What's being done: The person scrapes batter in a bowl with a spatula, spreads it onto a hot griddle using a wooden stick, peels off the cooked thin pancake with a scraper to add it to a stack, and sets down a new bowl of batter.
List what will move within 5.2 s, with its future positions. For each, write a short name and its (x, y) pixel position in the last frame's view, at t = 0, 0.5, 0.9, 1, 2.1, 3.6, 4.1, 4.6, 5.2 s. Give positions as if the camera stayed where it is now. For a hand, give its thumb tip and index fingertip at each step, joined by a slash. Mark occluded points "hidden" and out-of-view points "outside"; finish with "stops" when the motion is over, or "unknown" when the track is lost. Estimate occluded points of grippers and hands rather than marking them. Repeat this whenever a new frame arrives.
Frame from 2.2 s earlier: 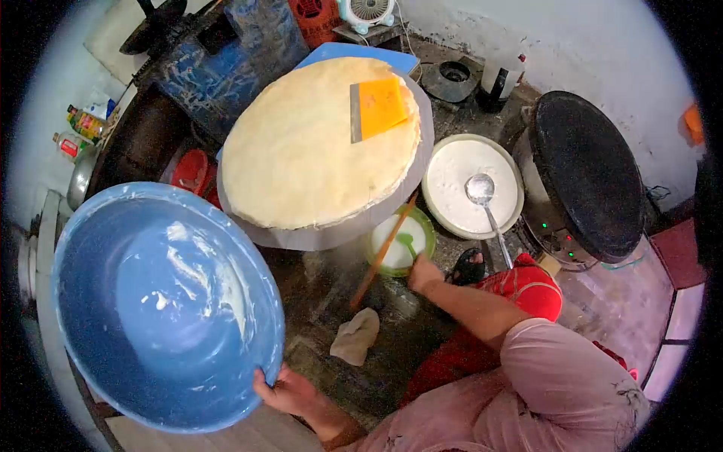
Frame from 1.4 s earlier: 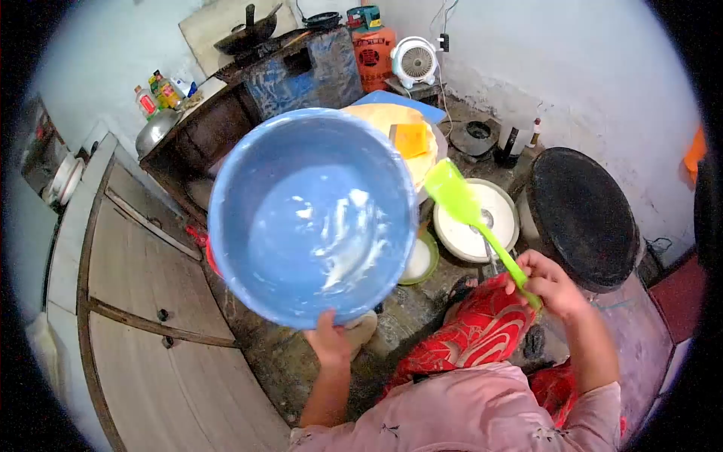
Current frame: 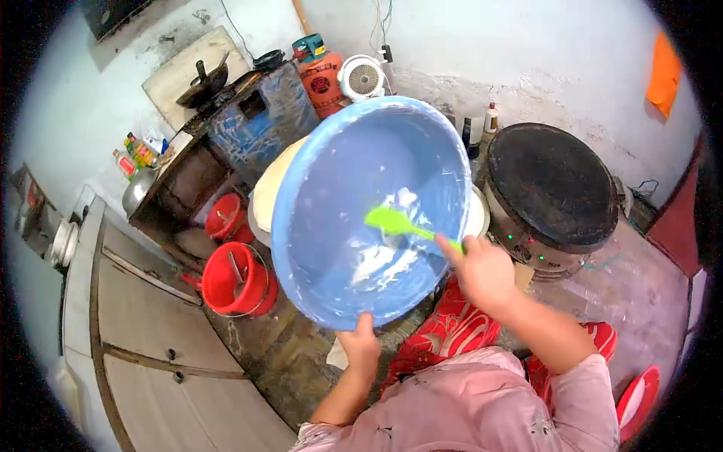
blue plastic basin: (372, 212) (367, 212) (368, 213) (371, 216) (353, 217) (365, 215) (380, 219) (386, 221) (386, 222)
green silicone spatula: (412, 229) (426, 231) (420, 249) (437, 201) (431, 213) (406, 273) (409, 270) (422, 267) (417, 256)
left hand: (367, 313)/(351, 298) (362, 313)/(339, 300) (364, 312)/(343, 297) (362, 312)/(340, 299) (354, 313)/(332, 301) (364, 315)/(350, 300) (370, 314)/(350, 295) (367, 313)/(349, 298) (372, 314)/(359, 299)
right hand: (467, 262)/(442, 240) (475, 267)/(457, 242) (472, 277)/(453, 252) (487, 251)/(471, 220) (475, 262)/(457, 234) (458, 308)/(442, 286) (454, 299)/(439, 280) (472, 291)/(455, 275) (465, 291)/(453, 272)

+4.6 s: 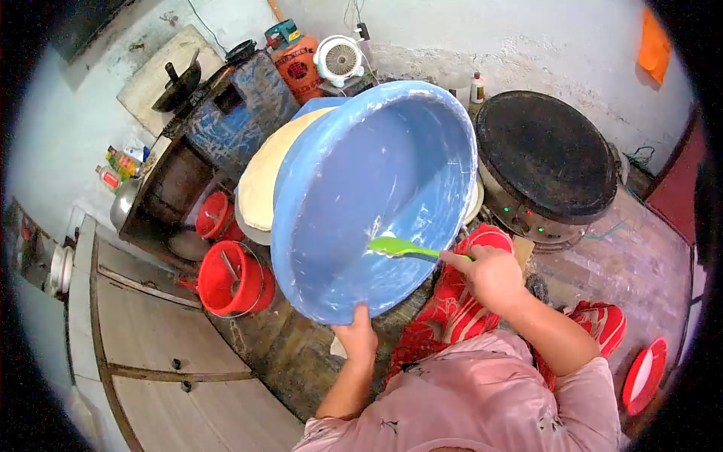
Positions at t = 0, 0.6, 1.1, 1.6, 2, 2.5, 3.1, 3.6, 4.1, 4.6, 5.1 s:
blue plastic basin: (374, 202) (374, 204) (378, 207) (347, 205) (237, 240) (243, 324) (277, 356) stops
green silicone spatula: (416, 250) (409, 237) (414, 258) (381, 241) (422, 152) (419, 166) (385, 201) (338, 275) (379, 250) stops
wooden spreading stick: hidden hidden hidden hidden (364, 256) (364, 256) (364, 256) (364, 256) (364, 256) (366, 255) (411, 197)
left hand: (361, 303)/(341, 289) (367, 304)/(352, 289) (370, 305)/(356, 292) (360, 301)/(336, 285) (281, 309)/(264, 308) (276, 358)/(274, 353) (289, 377)/(300, 371) (381, 289)/(391, 282) (385, 276)/(382, 278) (360, 278)/(351, 277) (409, 220)/(413, 222)
right hand: (472, 272)/(452, 256) (465, 271)/(450, 252) (456, 282)/(444, 272) (439, 267)/(420, 259) (479, 190)/(462, 170) (457, 185)/(450, 181) (436, 220)/(428, 212) (394, 302)/(387, 265) (489, 230)/(492, 225) (476, 231)/(476, 222) (415, 217)/(413, 215)

